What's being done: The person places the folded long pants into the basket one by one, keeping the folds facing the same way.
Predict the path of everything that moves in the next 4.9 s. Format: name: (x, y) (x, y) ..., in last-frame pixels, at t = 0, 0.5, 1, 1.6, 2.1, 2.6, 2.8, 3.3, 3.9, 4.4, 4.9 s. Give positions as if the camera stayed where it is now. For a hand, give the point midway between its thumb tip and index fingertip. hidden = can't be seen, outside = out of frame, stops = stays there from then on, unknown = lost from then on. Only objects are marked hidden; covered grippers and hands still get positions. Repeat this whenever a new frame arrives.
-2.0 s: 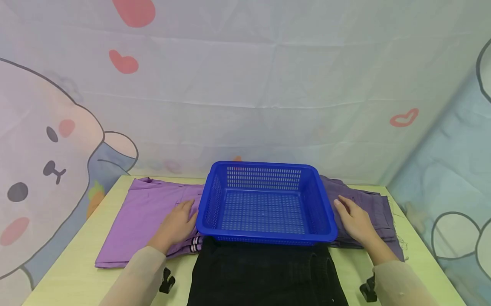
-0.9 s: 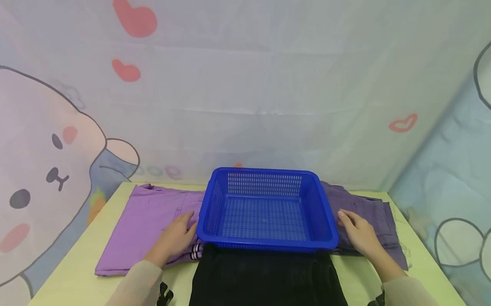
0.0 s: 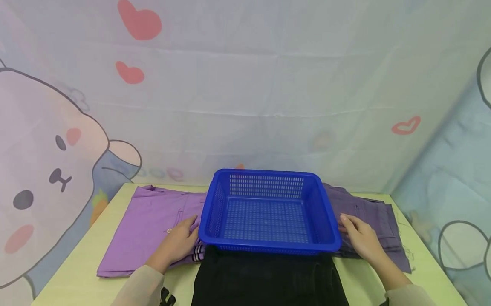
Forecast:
left hand: (201, 215) (201, 216) (203, 217) (202, 221) (202, 224) (203, 230) (203, 231) (202, 232) (201, 239) (202, 246) (204, 254)
right hand: (333, 211) (333, 213) (332, 215) (333, 217) (334, 220) (333, 225) (333, 226) (332, 229) (332, 234) (331, 236) (331, 241)

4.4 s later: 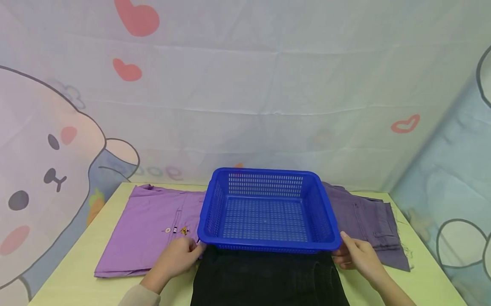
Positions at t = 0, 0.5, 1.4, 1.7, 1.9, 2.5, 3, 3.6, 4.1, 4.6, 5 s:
left hand: (201, 246) (203, 253) (206, 257) (207, 258) (208, 259) (211, 261) (213, 265) (213, 267) (216, 265) (218, 266) (220, 266)
right hand: (330, 235) (330, 240) (327, 247) (324, 247) (324, 248) (320, 252) (323, 256) (307, 259) (303, 264) stops

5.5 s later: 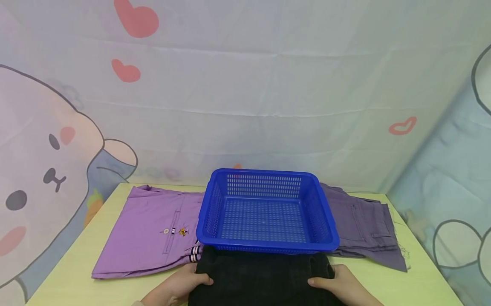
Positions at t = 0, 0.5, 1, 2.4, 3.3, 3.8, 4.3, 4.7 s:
right hand: (304, 266) (306, 265) (306, 264) (312, 263) (315, 264) stops

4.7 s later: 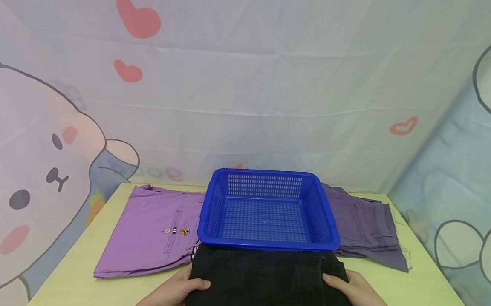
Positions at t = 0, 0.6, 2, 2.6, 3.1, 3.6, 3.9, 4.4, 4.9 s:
folded black pants: (267, 284) (268, 281) (269, 280) (271, 282) (272, 282) (274, 279) (275, 277) (276, 273) (277, 271)
left hand: (212, 265) (208, 262) (209, 266) (210, 266) (210, 266) (209, 262) (211, 260) (210, 254) (212, 246)
right hand: (317, 265) (319, 267) (323, 270) (326, 270) (327, 266) unknown

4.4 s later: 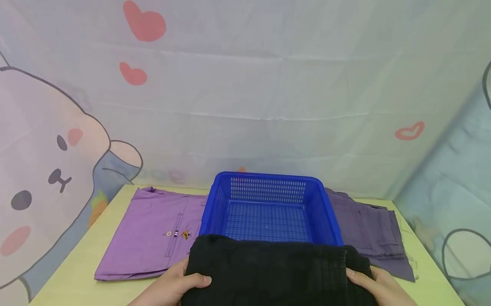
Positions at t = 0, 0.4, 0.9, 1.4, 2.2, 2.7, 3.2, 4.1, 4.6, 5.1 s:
folded black pants: (278, 281) (279, 278) (279, 275) (279, 274) (279, 273) (279, 271) (278, 268) stops
left hand: (211, 259) (213, 252) (213, 246) (213, 240) (216, 237) (216, 235) (216, 235) stops
right hand: (337, 263) (347, 255) (336, 248) stops

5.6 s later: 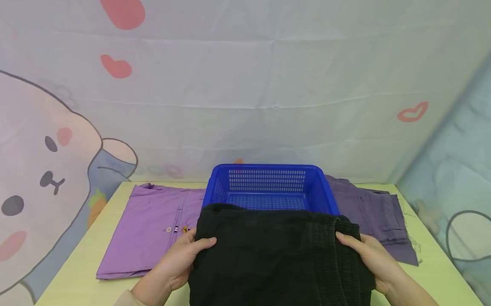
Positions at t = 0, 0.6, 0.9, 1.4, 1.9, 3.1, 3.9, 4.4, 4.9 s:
left hand: (217, 228) (218, 231) (218, 234) (218, 233) (218, 231) (222, 248) (222, 252) (220, 249) (220, 239)

